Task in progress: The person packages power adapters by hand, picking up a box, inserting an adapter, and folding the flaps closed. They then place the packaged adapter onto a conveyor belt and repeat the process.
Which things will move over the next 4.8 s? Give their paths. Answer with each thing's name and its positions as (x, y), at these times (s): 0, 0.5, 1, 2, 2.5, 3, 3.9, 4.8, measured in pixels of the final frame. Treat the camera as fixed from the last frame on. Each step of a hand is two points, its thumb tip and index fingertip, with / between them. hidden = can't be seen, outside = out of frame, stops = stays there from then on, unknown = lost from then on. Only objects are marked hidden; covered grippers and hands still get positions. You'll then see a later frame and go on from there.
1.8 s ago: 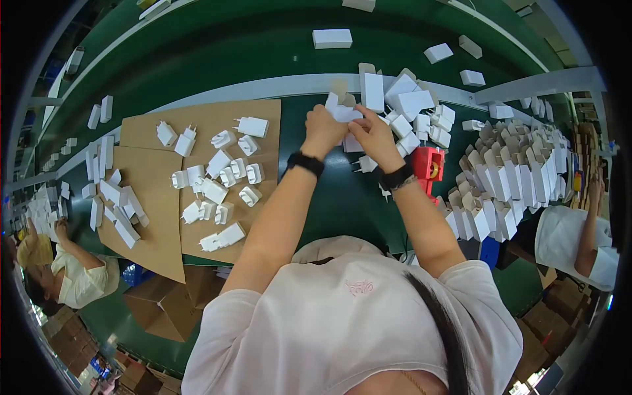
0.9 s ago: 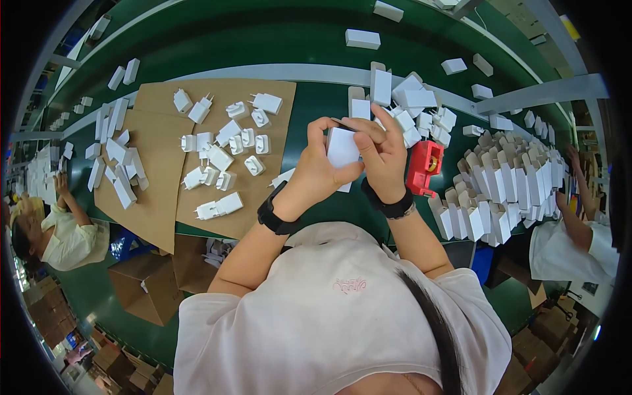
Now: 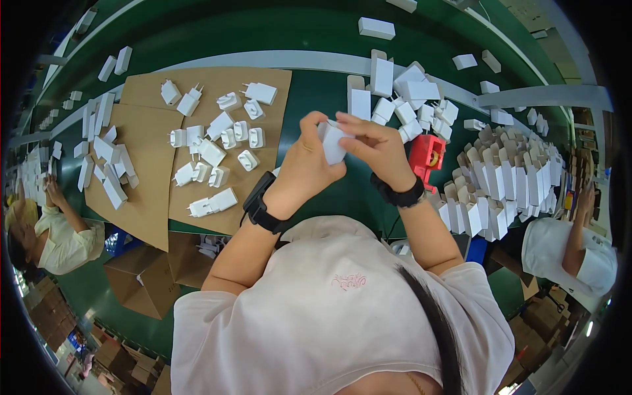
small white box: (333, 141) (363, 42) stops
small white box: (358, 102) (359, 99) (346, 122) (340, 153) (334, 145) (330, 22) (351, 26) (351, 26)
small white box: (382, 76) (382, 76) (382, 76) (382, 76) (382, 76) (382, 76) (390, 74) (262, 202)
bunch of white power adapters: (374, 139) (374, 139) (374, 139) (374, 139) (374, 139) (374, 139) (378, 135) (240, 88)
left hand: (341, 160)/(320, 116) (368, 113)/(343, 94) (355, 145)/(338, 96) (341, 170)/(321, 126) (344, 164)/(317, 118) (382, 124)/(366, 104) (385, 86)/(374, 65) (293, 210)/(241, 185)
right hand: (343, 143)/(339, 124) (377, 43)/(381, 32) (355, 113)/(370, 89) (355, 127)/(345, 114) (347, 137)/(337, 121) (382, 42)/(389, 26) (377, 130)/(390, 115) (241, 78)/(245, 69)

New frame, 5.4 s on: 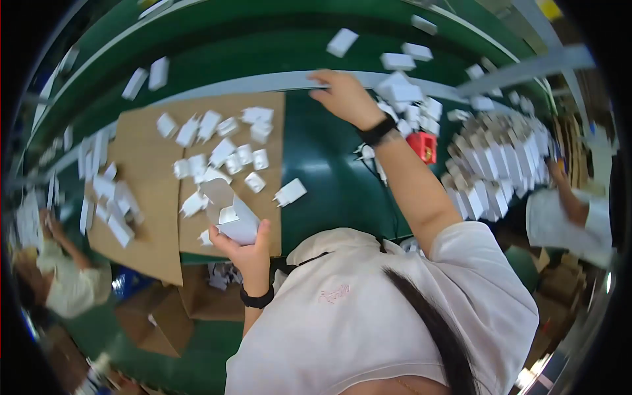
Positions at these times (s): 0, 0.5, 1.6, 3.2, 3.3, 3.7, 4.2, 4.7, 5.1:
small white box: (235, 219) (290, 190) (377, 157) (362, 47) stops
small white box: (405, 93) (405, 93) (405, 93) hidden hidden (369, 124) (332, 146) (341, 141) (373, 152)
white power adapter: hidden hidden hidden hidden hidden hidden hidden (378, 93) (372, 124)
left hand: (266, 220)/(215, 216) (315, 196)/(275, 176) (369, 176)/(349, 140) (367, 141)/(363, 125) (369, 139)/(365, 122) (374, 146)/(374, 131) (331, 166)/(323, 137) (342, 161)/(327, 131) (361, 170)/(350, 131)
right hand: (313, 94)/(311, 77) (373, 128)/(377, 111) (377, 146)/(368, 133) (418, 94)/(413, 81) (418, 95)/(416, 84) (381, 145)/(365, 129) (379, 92)/(381, 72) (378, 99)/(388, 80) (385, 130)/(390, 122)

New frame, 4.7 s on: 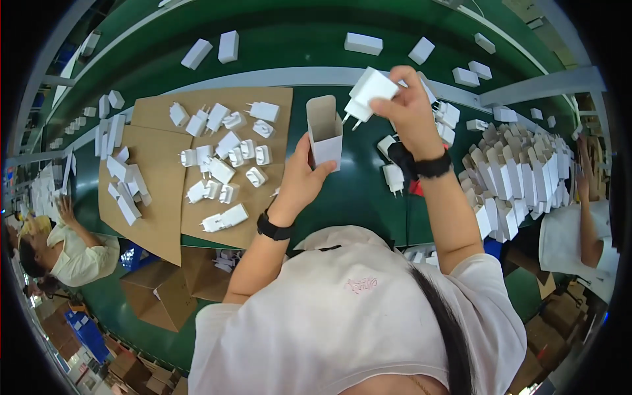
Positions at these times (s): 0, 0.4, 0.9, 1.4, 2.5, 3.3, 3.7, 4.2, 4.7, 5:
small white box: (326, 144) (356, 163) (335, 208) (334, 184) (358, 39) (387, 34) stops
small white box: (414, 89) (414, 89) (414, 89) (414, 89) (414, 89) (401, 86) (369, 108) (364, 158) (357, 165) (355, 155)
white power adapter: (370, 94) (360, 127) hidden hidden hidden hidden hidden hidden hidden hidden
left hand: (333, 163)/(321, 131) (351, 175)/(342, 133) (363, 169)/(347, 137) (360, 190)/(326, 145) (328, 152)/(297, 126) (356, 146)/(333, 117) (375, 144)/(352, 98) (378, 165)/(349, 132) (363, 180)/(337, 137) (361, 172)/(339, 129)
right hand: (369, 100)/(383, 79) (374, 134)/(380, 125) (370, 139)/(357, 127) (356, 154)/(344, 138) (369, 51)/(379, 45) (407, 81)/(418, 79) (382, 115)/(388, 107) (371, 145)/(367, 134) (366, 151)/(355, 137) (358, 161)/(352, 140)

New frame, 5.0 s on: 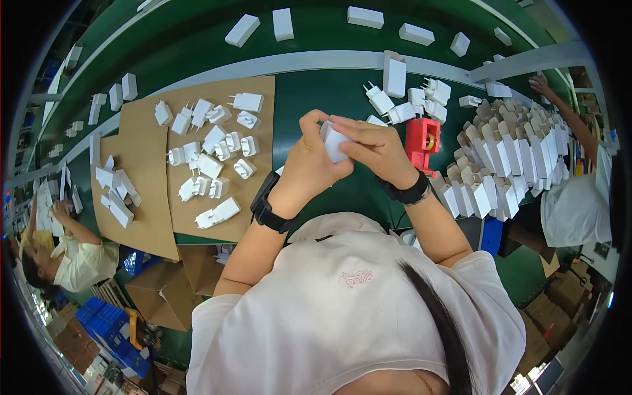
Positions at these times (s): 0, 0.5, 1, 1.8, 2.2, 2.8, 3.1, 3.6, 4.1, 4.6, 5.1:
small white box: (335, 141) (379, 37) stops
small white box: (394, 76) (394, 76) (350, 86) (353, 175) (349, 172) (335, 150) (404, 49) (443, 50) stops
white power adapter: (378, 99) (378, 99) (378, 99) (378, 99) (378, 99) (378, 99) (378, 99) (378, 99) (373, 101) (390, 87) (159, 203)
white power adapter: (401, 113) (401, 113) (401, 113) (401, 113) (401, 113) (401, 113) (401, 113) (401, 113) (426, 98) (457, 81) (236, 74)
left hand: (348, 158)/(321, 115) (323, 131)/(290, 107) (360, 123)/(324, 80) (356, 173)/(334, 130) (354, 176)/(331, 127) (349, 161)/(324, 114) (328, 148)/(304, 120) (327, 159)/(311, 136) (355, 116)/(357, 102) (375, 95)/(383, 81) (164, 197)/(157, 186)
right hand: (343, 147)/(335, 125) (375, 54)/(388, 35) (345, 109)/(362, 67) (361, 135)/(350, 122) (363, 141)/(348, 126) (350, 132)/(338, 116) (420, 43)/(424, 41) (421, 98)/(414, 84) (404, 106)/(394, 92) (441, 93)/(444, 68) (247, 81)/(228, 69)

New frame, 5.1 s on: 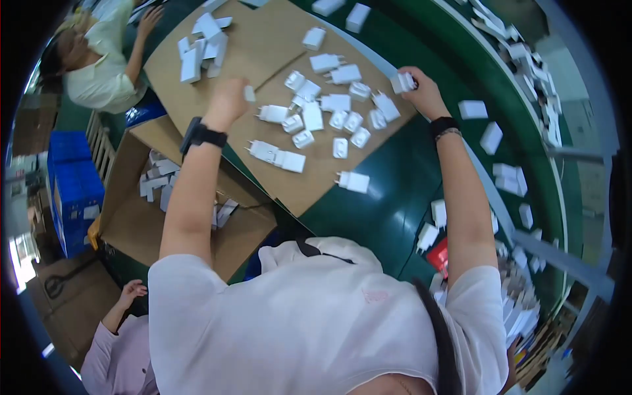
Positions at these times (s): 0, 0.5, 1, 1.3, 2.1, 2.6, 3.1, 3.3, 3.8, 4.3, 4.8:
white power adapter: (248, 94) (270, 84) stops
white power adapter: (403, 82) (410, 86) (391, 110) (391, 110) (391, 110) (391, 110) (391, 110) (391, 110) (391, 110) hidden hidden
white power adapter: hidden hidden (484, 227) (484, 227) (491, 218) (288, 42) (299, 56) (304, 58) (299, 61) stops
white power adapter: hidden hidden (499, 233) (494, 227) (506, 306) (429, 89) (397, 86) (396, 88) (392, 91) stops
white power adapter: hidden hidden hidden (485, 225) (490, 323) (426, 103) (406, 100) (406, 106) (407, 117) stops
left hand: (251, 93)/(255, 80) (285, 95)/(280, 80) (366, 164)/(373, 146) (378, 182)/(385, 169) (480, 224)/(489, 211) (291, 52)/(283, 33) (298, 67)/(297, 49) (304, 71)/(305, 52) (295, 55)/(300, 38) (230, 86)/(221, 96) (203, 63)/(194, 57)
right hand: (406, 95)/(404, 73) (412, 98)/(416, 69) (488, 234)/(502, 228) (470, 244)/(490, 222) (502, 318)/(505, 299) (412, 114)/(430, 86) (402, 114)/(397, 84) (400, 119)/(398, 85) (396, 132)/(407, 94) (441, 136)/(441, 132) (457, 84)/(453, 52)

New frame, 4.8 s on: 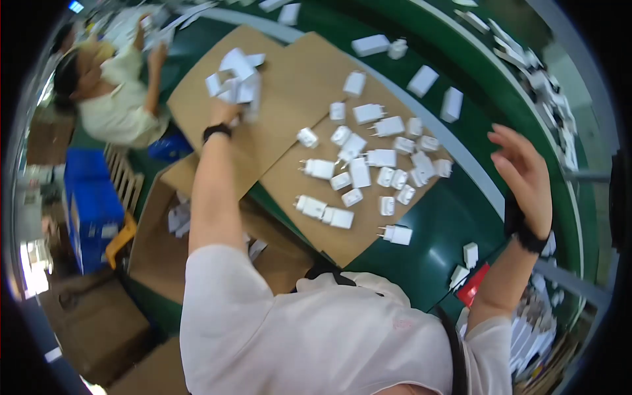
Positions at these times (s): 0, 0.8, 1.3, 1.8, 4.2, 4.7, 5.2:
small white box: (228, 94) (303, 156) (435, 192) (454, 227) (508, 200) (519, 184) (519, 184)
small white box: hidden hidden hidden hidden (275, 84) (265, 53) (431, 205)
white power adapter: (442, 168) (442, 168) (442, 168) (442, 168) (442, 168) (445, 168) (498, 198)
white power adapter: (397, 48) (420, 53) (523, 190) (523, 256) hidden hidden hidden
left hand: (241, 104)/(231, 96) (327, 171)/(300, 146) (429, 208)/(431, 172) (449, 244)/(455, 205) (345, 118)/(336, 99) (262, 57)/(239, 49) (418, 214)/(411, 172)
right hand: (500, 161)/(498, 126) (426, 65)/(427, 59) (493, 201)/(506, 169) (484, 235)/(506, 227) (522, 202)/(521, 198) (442, 177)/(446, 157) (508, 212)/(504, 183)

